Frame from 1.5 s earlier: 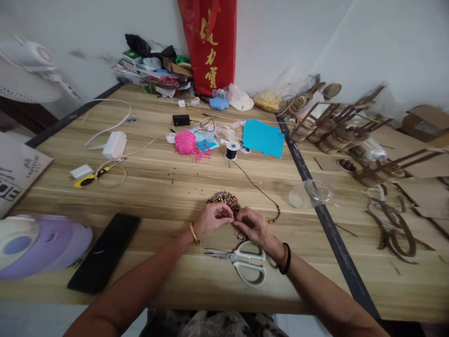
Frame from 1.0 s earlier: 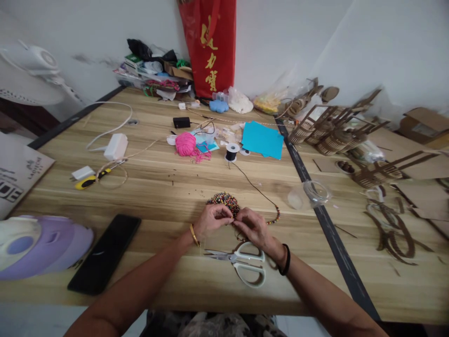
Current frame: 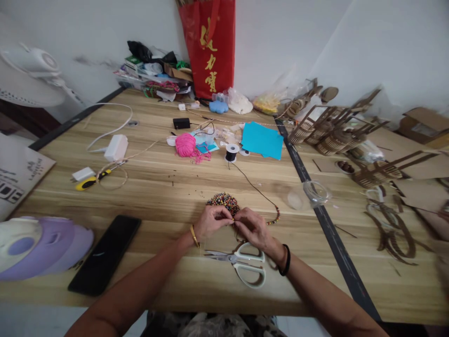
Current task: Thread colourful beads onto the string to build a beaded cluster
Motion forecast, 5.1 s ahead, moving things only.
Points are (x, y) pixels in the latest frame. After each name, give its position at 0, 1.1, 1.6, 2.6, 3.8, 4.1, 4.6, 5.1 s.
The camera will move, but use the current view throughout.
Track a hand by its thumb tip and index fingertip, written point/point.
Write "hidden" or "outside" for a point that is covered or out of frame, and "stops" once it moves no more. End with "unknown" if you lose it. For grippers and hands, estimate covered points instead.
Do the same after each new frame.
left hand: (235, 223)/(232, 221) (235, 223)/(232, 224) (229, 217)/(228, 217) (223, 222)/(223, 224) (232, 222)/(231, 219) stops

